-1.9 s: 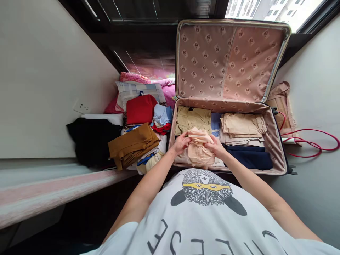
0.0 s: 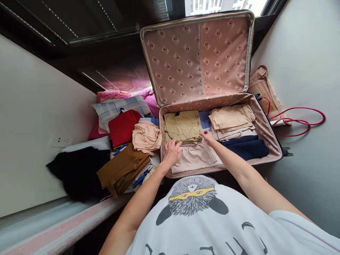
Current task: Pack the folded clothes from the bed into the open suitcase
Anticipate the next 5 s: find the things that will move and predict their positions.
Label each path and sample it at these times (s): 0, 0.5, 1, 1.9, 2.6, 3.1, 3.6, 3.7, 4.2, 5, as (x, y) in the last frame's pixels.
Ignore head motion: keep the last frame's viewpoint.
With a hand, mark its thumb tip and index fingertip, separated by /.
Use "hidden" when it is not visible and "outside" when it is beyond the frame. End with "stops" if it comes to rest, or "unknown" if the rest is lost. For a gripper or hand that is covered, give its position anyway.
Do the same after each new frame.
folded khaki shorts: (183, 126) (183, 124) (179, 126) (180, 126) (195, 126) (188, 148) (185, 150) (184, 152) (189, 152) (189, 155)
left hand: (180, 150)/(182, 143) (186, 138)/(186, 135) (181, 126)/(181, 125) (182, 123)/(181, 124) (174, 121)/(176, 119) (177, 160)/(180, 161) (192, 146)/(192, 135) (190, 142)/(189, 130) (185, 148)/(189, 142) (184, 155)/(192, 139)

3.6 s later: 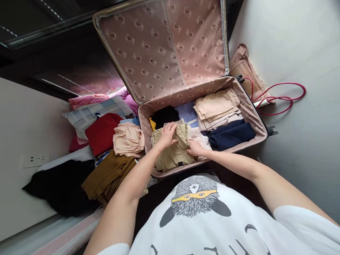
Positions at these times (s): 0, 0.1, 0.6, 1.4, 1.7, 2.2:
folded khaki shorts: (172, 147) (172, 148) (178, 148) (178, 151) (179, 150) (177, 144)
left hand: (179, 141)/(178, 130) (177, 138)/(174, 125) (173, 144)/(177, 137) (173, 152)/(180, 134) (175, 149)/(180, 138) (185, 163)/(187, 152)

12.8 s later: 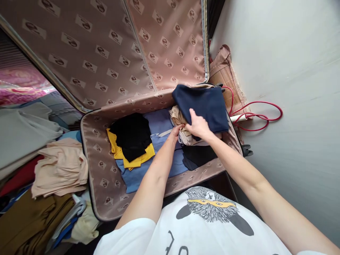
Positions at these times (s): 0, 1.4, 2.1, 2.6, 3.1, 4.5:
folded navy garment: (202, 106) hidden hidden outside stops
stack of folded beige clothes: (182, 124) hidden hidden (26, 158) stops
black garment with teal logo: (199, 156) (199, 156) (199, 156) (199, 156) (202, 151) (210, 151)
right hand: (188, 127)/(192, 110) (135, 148)/(134, 97) (173, 164)/(177, 151) (214, 147)/(211, 132) (209, 154)/(205, 145) (229, 154)/(225, 152)

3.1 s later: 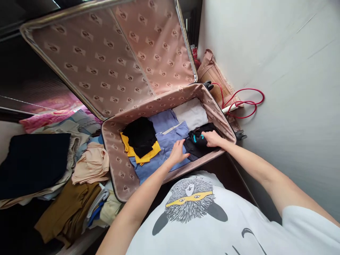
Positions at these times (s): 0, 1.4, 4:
black garment with teal logo: (200, 142) (208, 141) (23, 169)
left hand: (189, 155)/(187, 141) (206, 143)/(210, 135) (156, 151)/(151, 136)
right hand: (207, 144)/(203, 137) (224, 140)/(221, 139) (200, 143)/(198, 141)

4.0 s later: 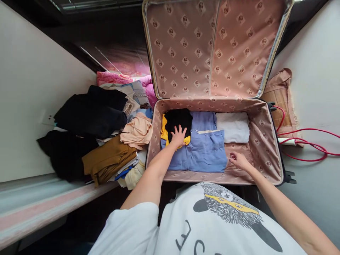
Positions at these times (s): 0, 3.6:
folded yellow and black clothes: (176, 126) (95, 116)
light blue top: (206, 150) (235, 134)
left hand: (184, 145)/(186, 129) (186, 156)/(185, 152)
right hand: (230, 159)/(228, 156) (243, 146)/(235, 132)

